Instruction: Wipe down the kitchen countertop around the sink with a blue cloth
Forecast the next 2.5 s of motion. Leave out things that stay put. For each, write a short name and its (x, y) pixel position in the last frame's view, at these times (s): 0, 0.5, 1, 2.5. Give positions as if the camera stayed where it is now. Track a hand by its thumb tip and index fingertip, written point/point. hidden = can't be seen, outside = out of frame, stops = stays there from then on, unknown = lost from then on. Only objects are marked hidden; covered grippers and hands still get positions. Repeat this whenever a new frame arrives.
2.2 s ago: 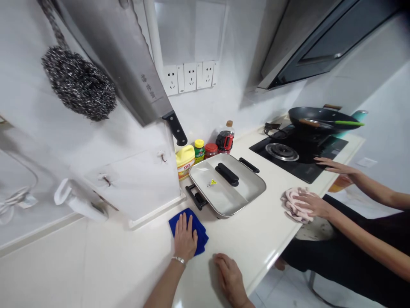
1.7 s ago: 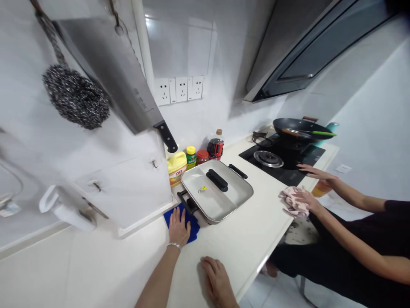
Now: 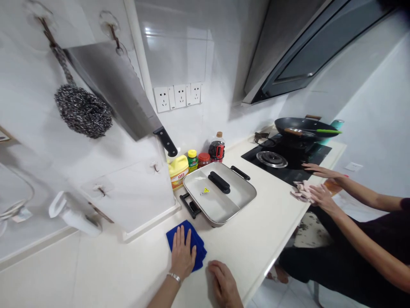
blue cleaning cloth: (186, 246) (188, 226) (188, 225) (165, 302)
left hand: (192, 246)/(190, 229) (194, 223)/(190, 213) (194, 222)/(190, 213) outside/(123, 301)
right hand: (218, 280)/(209, 269) (218, 280)/(209, 268) (218, 279)/(209, 268) (179, 297)/(169, 281)

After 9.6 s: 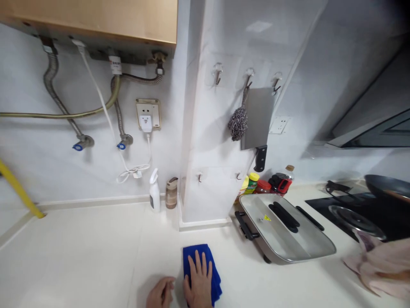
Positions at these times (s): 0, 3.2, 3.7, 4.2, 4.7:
blue cleaning cloth: (201, 273) (182, 272) (199, 251) (221, 247) (232, 245)
right hand: (189, 274)/(191, 256) outside/(259, 306) outside outside/(286, 303) outside/(286, 303)

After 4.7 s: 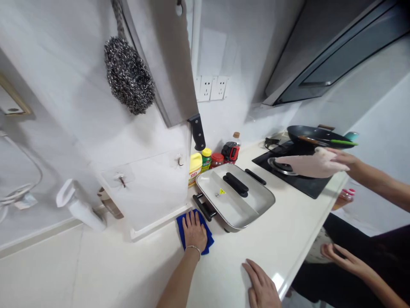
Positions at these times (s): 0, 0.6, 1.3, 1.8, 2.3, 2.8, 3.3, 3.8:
blue cleaning cloth: (195, 233) (173, 258) (113, 280) (118, 248) (117, 256) outside outside (235, 304)
left hand: (203, 225)/(197, 212) (182, 251)/(180, 233) (120, 267)/(118, 251) (126, 238)/(126, 225) (125, 243)/(124, 230) (153, 297)/(153, 272) outside/(234, 305) (255, 304)/(250, 274)

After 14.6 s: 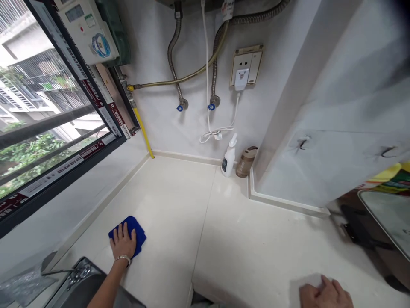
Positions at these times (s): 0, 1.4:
blue cleaning cloth: (127, 237) (270, 277)
left hand: (131, 231)/(124, 224) (291, 296)/(294, 268)
right hand: (311, 289)/(324, 274) outside

